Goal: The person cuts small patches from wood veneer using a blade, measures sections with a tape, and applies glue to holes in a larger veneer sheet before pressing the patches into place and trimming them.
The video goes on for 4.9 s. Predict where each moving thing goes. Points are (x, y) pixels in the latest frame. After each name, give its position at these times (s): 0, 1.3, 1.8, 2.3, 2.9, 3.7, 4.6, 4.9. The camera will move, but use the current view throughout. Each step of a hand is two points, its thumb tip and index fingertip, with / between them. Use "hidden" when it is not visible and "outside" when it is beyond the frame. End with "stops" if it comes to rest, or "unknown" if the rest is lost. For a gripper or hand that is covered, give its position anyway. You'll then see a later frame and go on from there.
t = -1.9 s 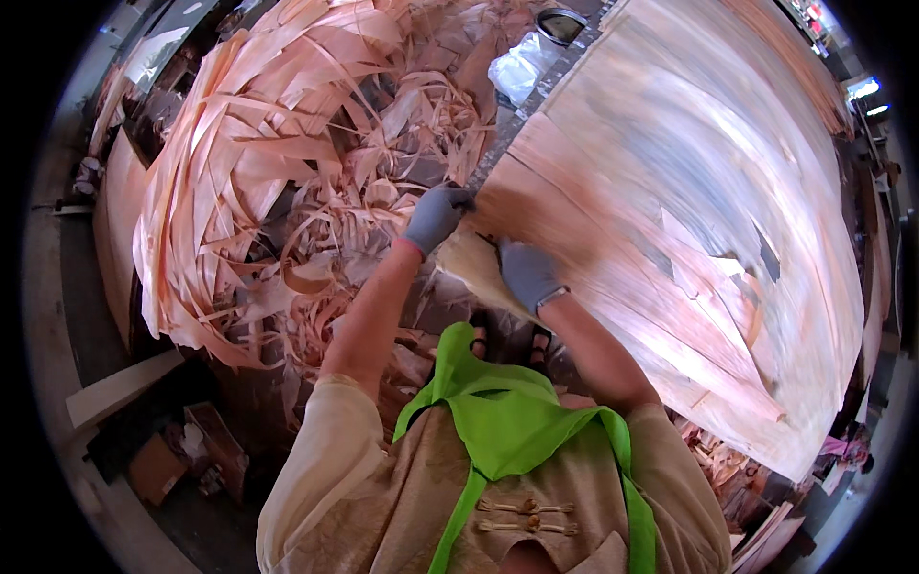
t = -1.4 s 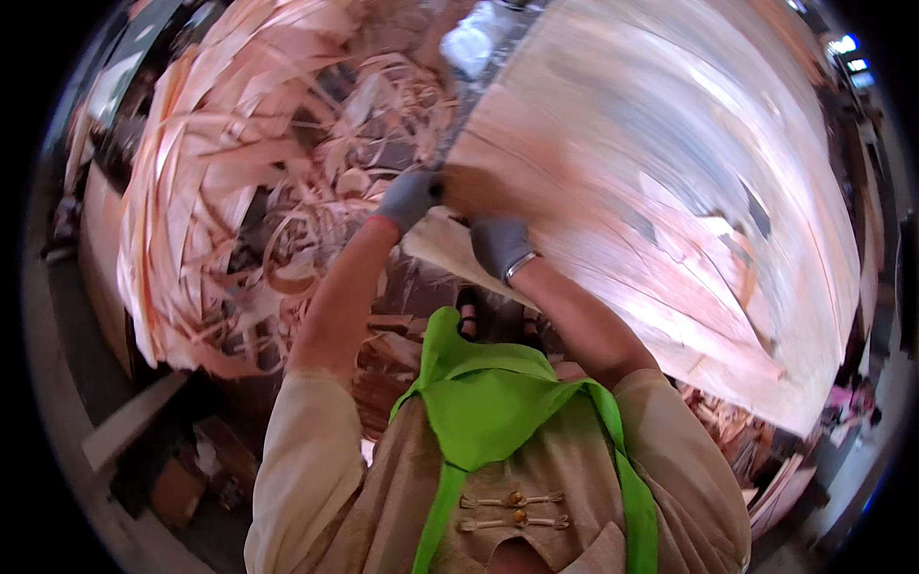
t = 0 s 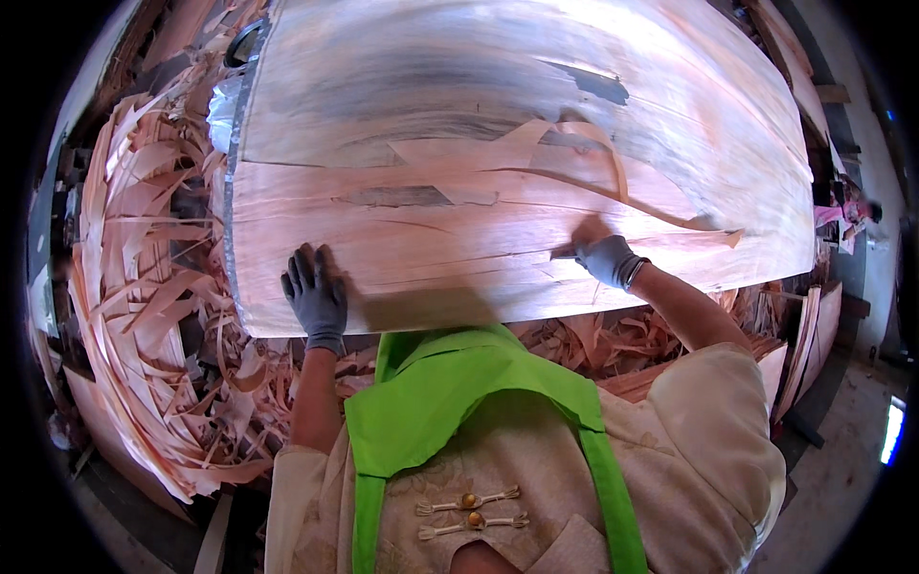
small dark cutting blade: (563, 254) (663, 181) (810, 197) (790, 113) hidden (618, 112) (694, 329) (643, 428)
white tape strip: hidden hidden hidden hidden hidden (659, 23) (674, 346) (635, 464)
long ragged pink veneer strip: (553, 165) (574, 164) (770, 156) (726, 112) stops
left hand: (339, 275)/(319, 245) (331, 274)/(315, 245) (351, 277)/(337, 245) (450, 258)/(432, 224) (437, 266)/(412, 234) unknown
right hand: (576, 242)/(587, 252) (671, 195)/(671, 188) (804, 204)/(803, 207) (780, 114)/(779, 110) unknown

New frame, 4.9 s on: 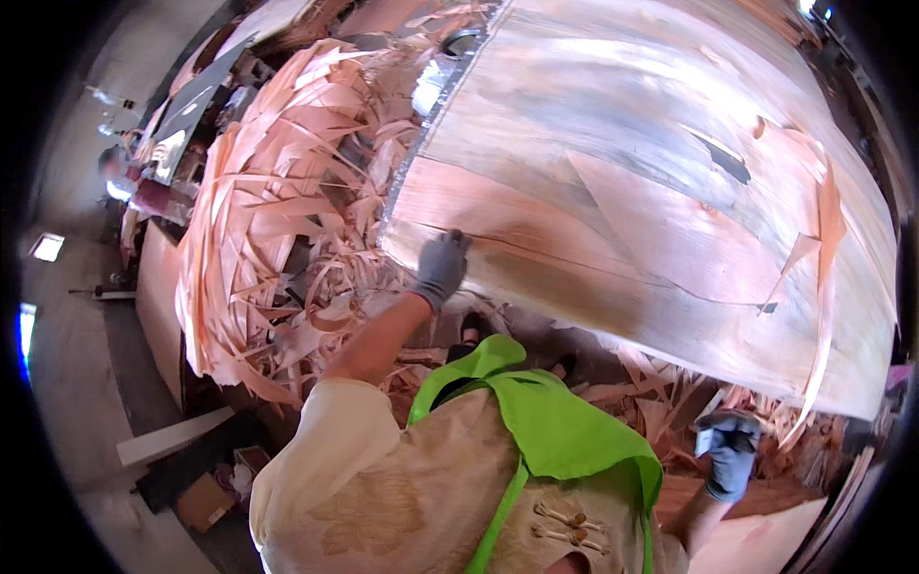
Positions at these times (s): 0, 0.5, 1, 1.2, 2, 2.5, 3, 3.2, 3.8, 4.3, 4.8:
small dark cutting blade: (714, 423) (514, 275) (516, 269) stops
white tape strip: (704, 441) (481, 272) (478, 265) (480, 271) (480, 259) stops
tapered pink veneer patch: (495, 215) (495, 215) (495, 215) (499, 209) (390, 194) (333, 189) stops
pale split veneer piece: hidden hidden hidden hidden (452, 193) (452, 193) (468, 191) (470, 189) (457, 215) (462, 216) (411, 200)
left hand: (462, 261)/(467, 241) (470, 247)/(473, 242) (478, 242)/(478, 236) (503, 248)/(504, 239) (316, 229)/(303, 213) (434, 218)/(425, 180) (424, 185)/(425, 169) (418, 182)/(423, 174) (405, 224)/(408, 217) (406, 224)/(410, 225) (339, 210)/(343, 208)
right hand: (707, 437)/(703, 425) (492, 284)/(491, 285) (495, 277)/(496, 273) (494, 283)/(495, 283) (489, 273)/(486, 277) (501, 274)/(499, 277) (495, 277)/(494, 279) (493, 278)/(493, 279) (495, 275)/(507, 259) (493, 272)/(500, 259) (493, 273)/(493, 272)

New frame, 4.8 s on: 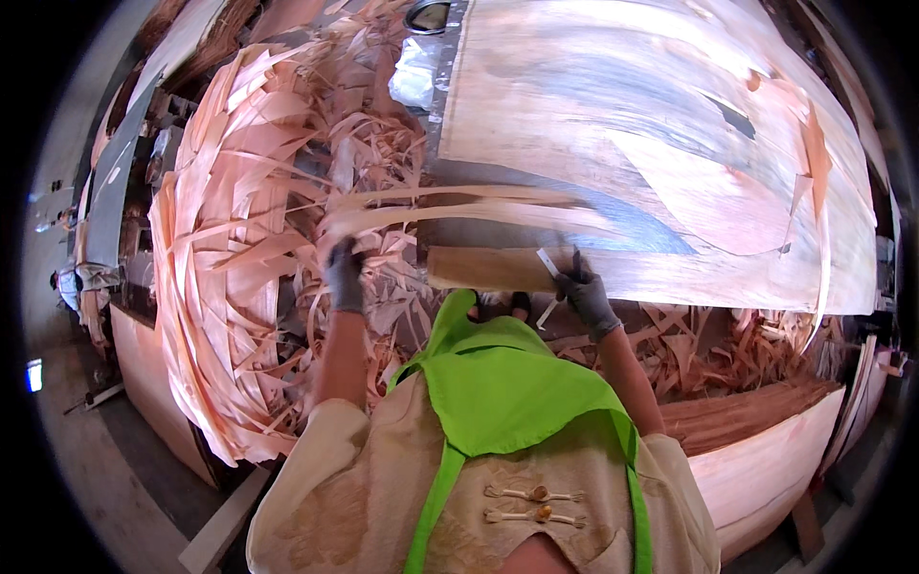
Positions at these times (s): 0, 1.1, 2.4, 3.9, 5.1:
small dark cutting blade: (577, 263) (582, 265) hidden (597, 270) (576, 259)
white tape strip: (549, 265) (552, 262) hidden (568, 251) (553, 249)
tapered pink veneer patch: hidden hidden (370, 237) (340, 37) (596, 185)
left hand: (343, 240)/(347, 236) (478, 307)/(481, 271) (326, 268)/(329, 272) (310, 70)/(321, 48) (446, 209)/(451, 202)
right hand: (559, 274)/(556, 272) (562, 280)/(564, 261) (646, 286)/(653, 285) (572, 271)/(576, 264) (557, 263)/(556, 266)

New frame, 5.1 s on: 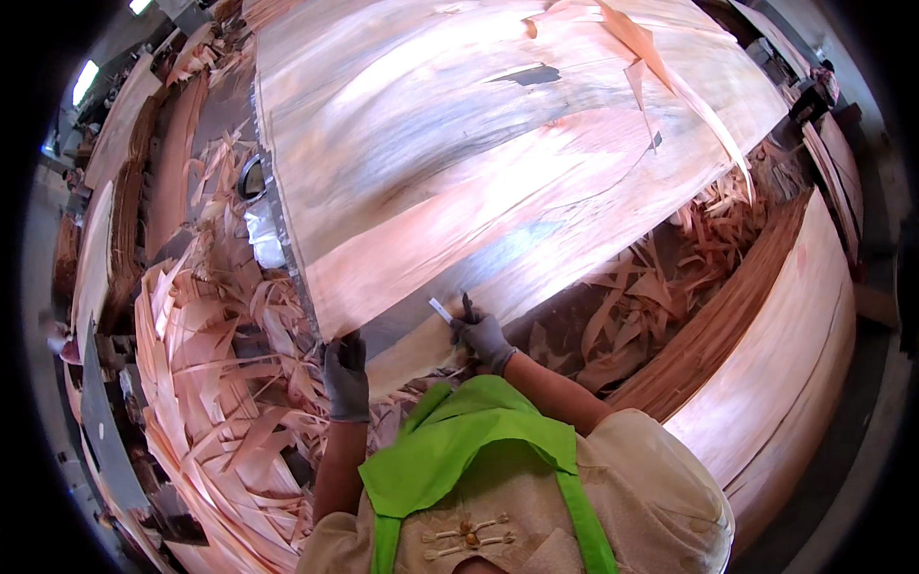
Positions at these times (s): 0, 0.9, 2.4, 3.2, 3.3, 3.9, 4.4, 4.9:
small dark cutting blade: (467, 306) (472, 305) (470, 308) (475, 308) (477, 307) (486, 302) (478, 299) (478, 298)
tapered pink veneer patch: (438, 237) (422, 291) (421, 278) (426, 283) (408, 287) stops
left hand: (334, 342)/(334, 334) (327, 348)/(311, 336) (413, 332)/(413, 299) (418, 331)/(414, 316) (388, 360)/(381, 347) (369, 382)/(358, 380) (364, 373)/(356, 375) (368, 372)/(360, 349)

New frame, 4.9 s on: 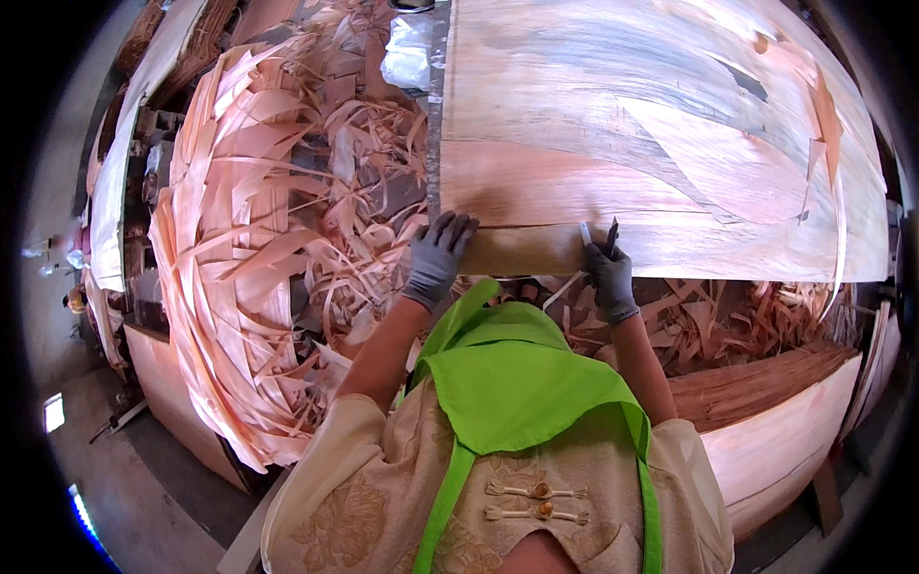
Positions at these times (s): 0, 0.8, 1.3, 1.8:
small dark cutting blade: (612, 237) (573, 274) (514, 226) (519, 216)
white tape strip: (586, 235) (551, 259) (487, 230) (492, 221)
left hand: (459, 244)/(467, 217) (458, 242)/(466, 224) (454, 234)/(411, 207) (446, 220)/(439, 219)
right hand: (590, 244)/(586, 246) (566, 276)/(565, 274) (499, 244)/(499, 248) (502, 234)/(501, 236)

